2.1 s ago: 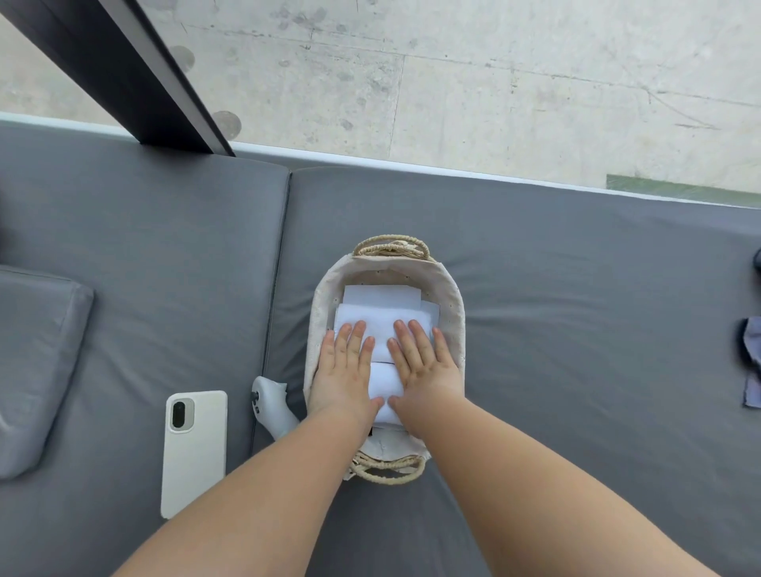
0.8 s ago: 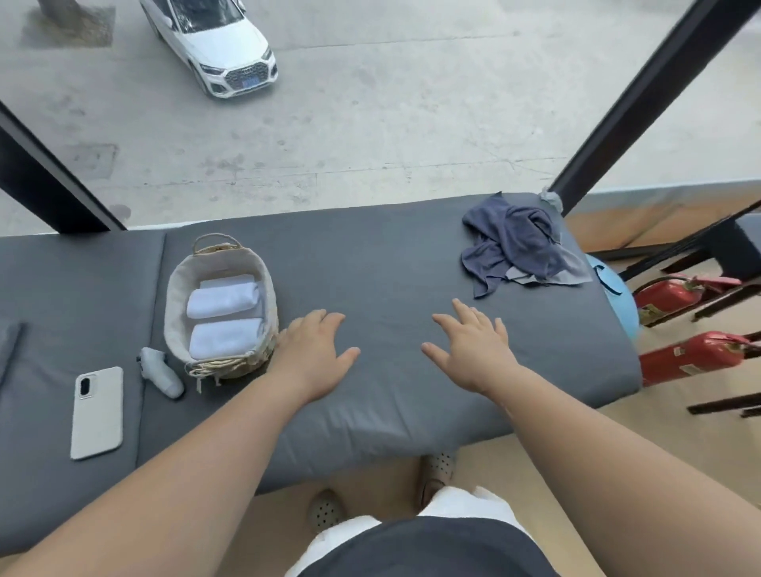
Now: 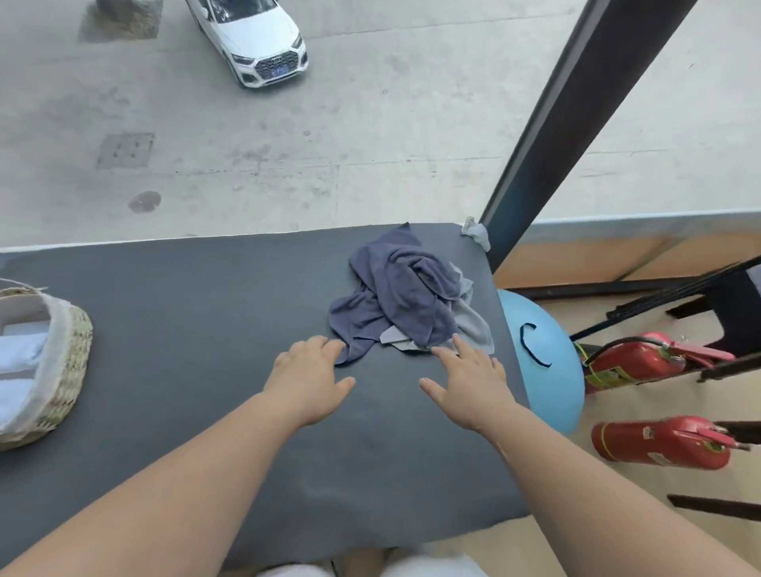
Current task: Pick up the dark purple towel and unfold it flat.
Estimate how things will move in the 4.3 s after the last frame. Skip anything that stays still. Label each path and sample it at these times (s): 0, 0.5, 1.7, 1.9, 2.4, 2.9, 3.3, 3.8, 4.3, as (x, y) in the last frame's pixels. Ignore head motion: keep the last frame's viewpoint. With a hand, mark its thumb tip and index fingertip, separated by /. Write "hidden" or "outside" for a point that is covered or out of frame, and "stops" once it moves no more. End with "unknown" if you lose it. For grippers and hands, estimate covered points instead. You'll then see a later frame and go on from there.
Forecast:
dark purple towel: (408, 283) (408, 283) (449, 515) (381, 515) outside outside outside (382, 468) (381, 430)
left hand: (354, 376)/(341, 347) (385, 338)/(375, 319) (389, 473)/(374, 473) (300, 546)/(283, 556) outside outside outside (306, 434)/(291, 439) (306, 396)/(292, 403)
right hand: (422, 375)/(435, 345) (412, 330)/(425, 311) (473, 498)/(461, 490) (448, 541)/(444, 538) outside outside outside (467, 416)/(471, 429) (443, 382)/(455, 391)

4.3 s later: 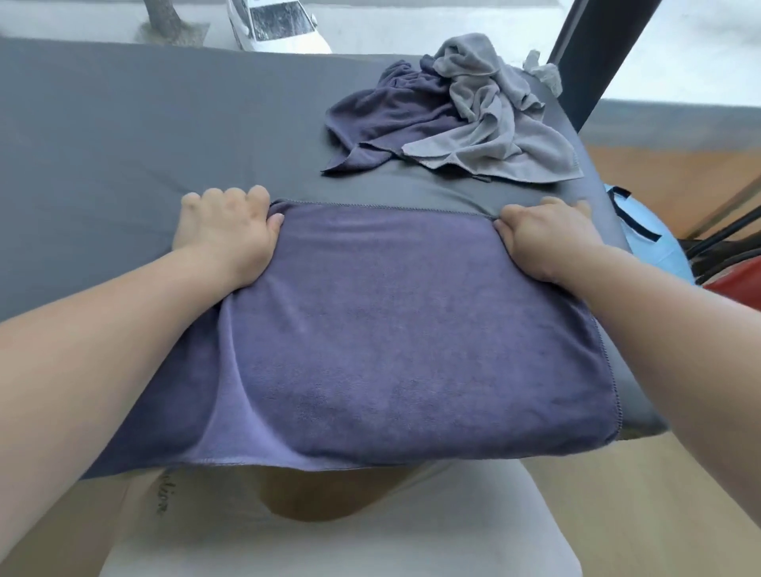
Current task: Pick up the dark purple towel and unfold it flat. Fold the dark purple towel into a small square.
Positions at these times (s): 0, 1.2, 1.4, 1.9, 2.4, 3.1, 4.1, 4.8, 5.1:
dark purple towel: (386, 333) (371, 312) (385, 312) (383, 313) (347, 321) (374, 302) (380, 305) (368, 307) (381, 306)
left hand: (274, 209)/(249, 216) (316, 240)/(285, 177) (415, 268)/(393, 206) (429, 277)/(404, 218) (409, 265)/(398, 221) (121, 309)/(95, 313) (177, 283)/(154, 288) (18, 198)/(32, 161) (187, 309)/(185, 292)
right hand: (501, 216)/(518, 237) (447, 234)/(484, 195) (530, 191)/(553, 188) (563, 208)/(539, 199) (408, 225)/(417, 191) (223, 287)/(254, 223) (217, 310)/(238, 241) (219, 308)/(247, 241) (223, 304)/(247, 241)

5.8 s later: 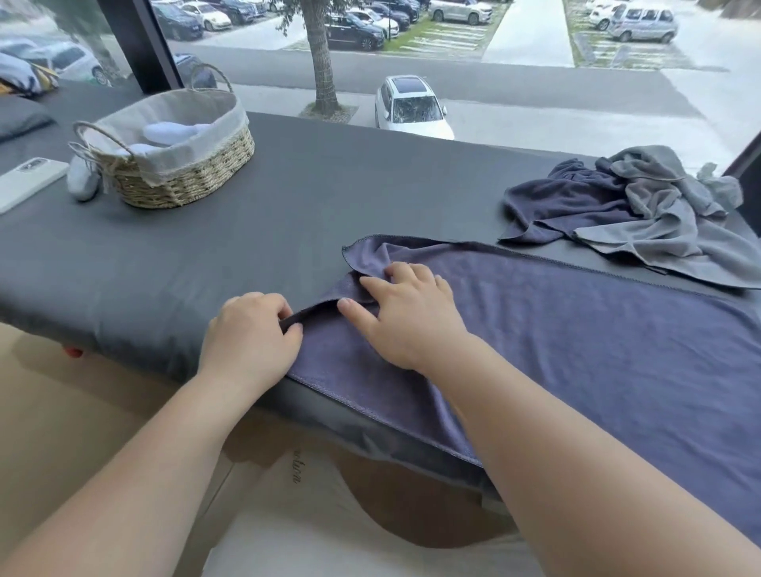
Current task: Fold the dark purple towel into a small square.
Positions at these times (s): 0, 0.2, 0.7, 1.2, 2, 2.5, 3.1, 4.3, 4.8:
dark purple towel: (535, 363) (522, 357) (515, 350) (558, 368) (588, 370) (565, 376) (645, 386) (560, 387) (470, 334)
left hand: (295, 321)/(289, 323) (284, 318)/(281, 327) (261, 328)/(256, 331) (500, 374)/(500, 380) (608, 427)/(616, 430) (627, 464)/(620, 463) outside (429, 379)/(405, 392) (349, 358)/(335, 366)
right hand: (343, 298)/(360, 281) (330, 282)/(363, 285) (320, 212)/(340, 220) (522, 201)/(503, 224) (615, 244)/(605, 228) (601, 328)/(607, 284) outside (447, 272)/(481, 263) (372, 243)/(400, 231)

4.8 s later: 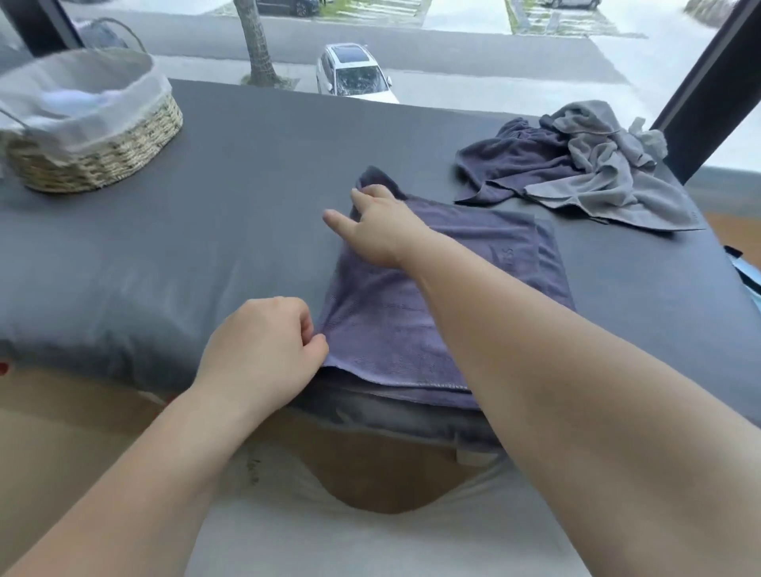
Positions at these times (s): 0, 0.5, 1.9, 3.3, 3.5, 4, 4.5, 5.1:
dark purple towel: (434, 297) (385, 284) (409, 287) (408, 298) (407, 295) (413, 295) (411, 306) (408, 315)
left hand: (313, 334)/(299, 344) (425, 328)/(397, 322) (535, 378)/(513, 383) (361, 207)/(355, 197) (349, 189)/(354, 183) (305, 256)/(320, 254) (301, 336)/(313, 335) (376, 287)/(360, 257)
right hand: (326, 212)/(354, 199) (472, 236)/(475, 229) (494, 267)/(503, 226) (482, 221)/(476, 205) (493, 209)/(478, 205) (535, 277)/(529, 267) (533, 360)/(522, 354) (397, 289)/(401, 254)

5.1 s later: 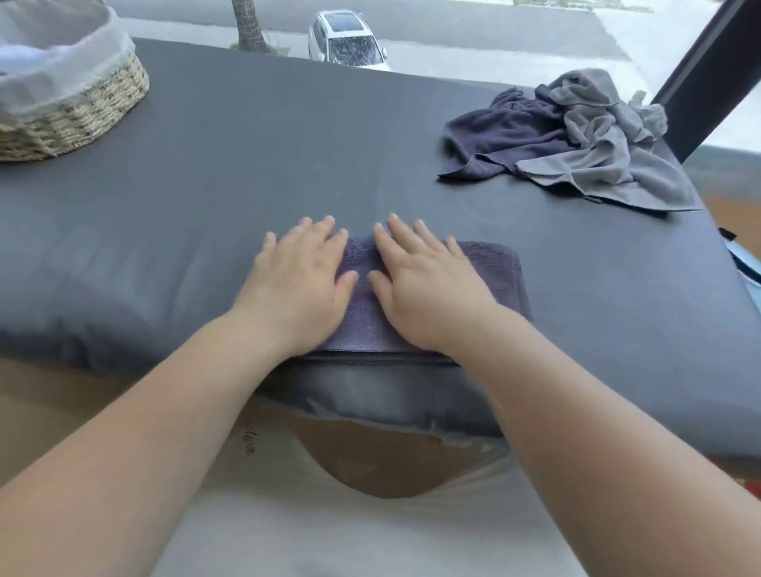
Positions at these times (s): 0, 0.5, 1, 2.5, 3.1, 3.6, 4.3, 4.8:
dark purple towel: (386, 297) (386, 299) (391, 302) (474, 297) (469, 301) (461, 298) (464, 349) (470, 351)
left hand: (352, 267)/(337, 235) (365, 308)/(299, 236) (299, 282)/(283, 246) (500, 303)/(461, 240) (511, 345)/(462, 245) (454, 319)/(407, 259) (471, 343)/(411, 277) (448, 359)/(421, 300)
right hand: (374, 270)/(381, 232) (425, 298)/(465, 241) (350, 294)/(388, 236) (514, 290)/(521, 286) (480, 306)/(488, 254) (480, 289)/(476, 236) (498, 347)/(530, 348) (498, 367)/(467, 279)

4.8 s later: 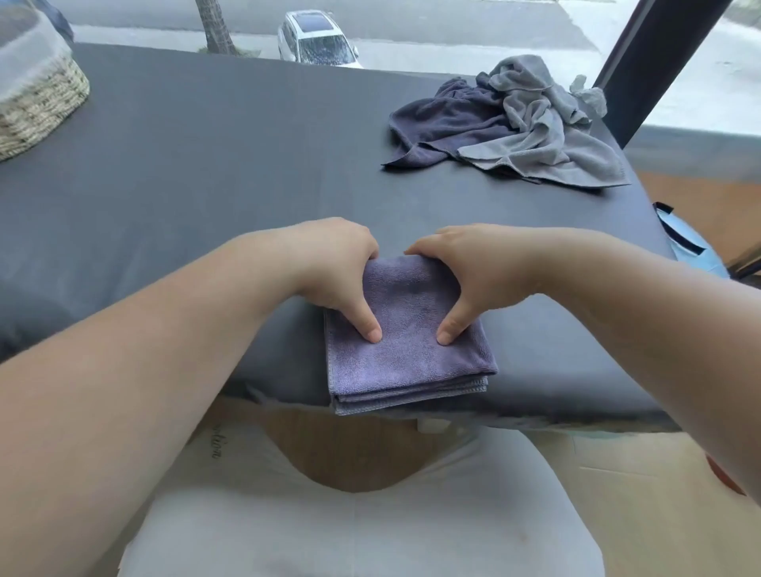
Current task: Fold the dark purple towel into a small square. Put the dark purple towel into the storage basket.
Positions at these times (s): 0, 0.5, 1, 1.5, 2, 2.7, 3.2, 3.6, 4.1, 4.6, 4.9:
dark purple towel: (408, 331) (403, 253) (405, 271) (396, 279) (387, 281) (413, 288) (407, 288) (404, 287) hidden hidden outside
left hand: (384, 339)/(358, 285) (361, 237)/(361, 208) (364, 271)/(369, 238) (371, 324)/(366, 268) (376, 320)/(366, 268) (402, 262)/(387, 209) (403, 279)/(378, 232) (378, 295)/(354, 279) unknown
right hand: (432, 343)/(407, 263) (434, 266)/(443, 223) (450, 280)/(436, 249) (424, 325)/(440, 291) (394, 263)/(399, 218) (432, 280)/(442, 234) (416, 273)/(423, 251) (433, 301)/(447, 275) unknown

